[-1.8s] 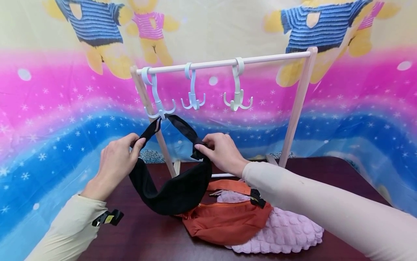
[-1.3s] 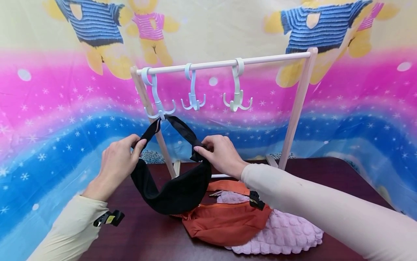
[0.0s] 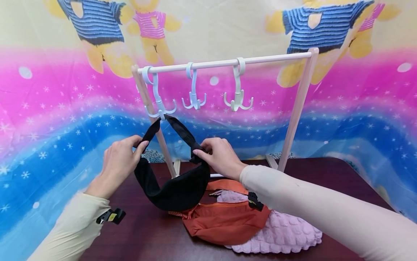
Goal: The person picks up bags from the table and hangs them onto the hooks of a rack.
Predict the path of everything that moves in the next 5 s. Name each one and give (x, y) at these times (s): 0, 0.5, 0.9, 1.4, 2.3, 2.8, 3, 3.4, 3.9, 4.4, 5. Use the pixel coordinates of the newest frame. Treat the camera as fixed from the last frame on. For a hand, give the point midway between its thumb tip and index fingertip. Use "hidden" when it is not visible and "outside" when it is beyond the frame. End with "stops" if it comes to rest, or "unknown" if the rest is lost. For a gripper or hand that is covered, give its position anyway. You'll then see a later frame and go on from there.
right hand: (197, 153) (196, 153) (196, 154) (195, 156) (194, 157) (194, 158) (194, 159) (195, 159) (196, 159) (200, 159) (204, 159)

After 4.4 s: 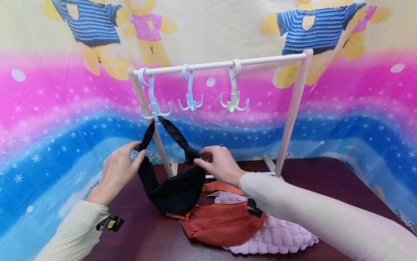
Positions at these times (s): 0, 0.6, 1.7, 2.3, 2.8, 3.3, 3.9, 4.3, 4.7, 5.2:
left hand: (145, 146) (142, 147) (138, 155) (139, 161) (139, 165) (139, 168) (139, 174) (141, 179) (143, 181) (143, 186)
right hand: (197, 160) (201, 160) (213, 163) (217, 167) (220, 171) (222, 174) (225, 176) (227, 176) (228, 178) (231, 182)

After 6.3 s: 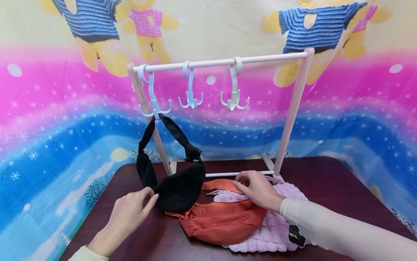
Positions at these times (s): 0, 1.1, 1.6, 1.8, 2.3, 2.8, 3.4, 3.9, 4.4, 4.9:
black waist bag: (172, 188) (172, 188) (172, 188) (172, 188) (172, 188) (172, 188) (164, 187) (157, 186) (151, 185) (151, 183)
left hand: (157, 199) (184, 207) (195, 207) (200, 206) (209, 205) (210, 203) (202, 199) (197, 195) (193, 189) (192, 186)
right hand: (235, 185) (239, 186) (240, 186) (240, 186) (240, 186) (241, 185) (242, 183) (244, 184) (247, 184) (248, 184)

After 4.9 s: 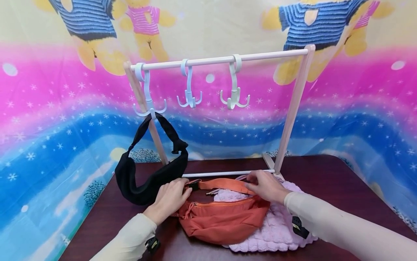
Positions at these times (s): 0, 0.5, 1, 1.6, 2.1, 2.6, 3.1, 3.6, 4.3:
orange waist bag: (224, 218) (224, 218) (224, 218) (224, 219) (225, 222) (227, 227) stops
left hand: (192, 185) (197, 182) (194, 187) (193, 190) (193, 192) (194, 194) stops
right hand: (248, 183) (249, 183) (252, 185) (254, 188) (256, 192) (258, 196) (258, 200) (251, 195) (252, 199)

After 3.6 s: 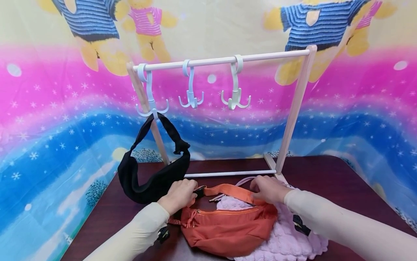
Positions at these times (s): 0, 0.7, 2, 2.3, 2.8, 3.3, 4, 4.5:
right hand: (252, 195) (254, 199) (255, 202) stops

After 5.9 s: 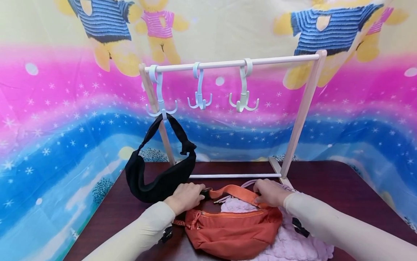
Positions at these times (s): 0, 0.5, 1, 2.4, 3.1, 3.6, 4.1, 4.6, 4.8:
left hand: (206, 195) (206, 193) (205, 192) (204, 186) (203, 185) (203, 183) (202, 180) stops
right hand: (259, 202) (261, 200) (261, 199) (262, 191) (262, 189) (263, 187) (262, 184) (262, 181) (262, 179)

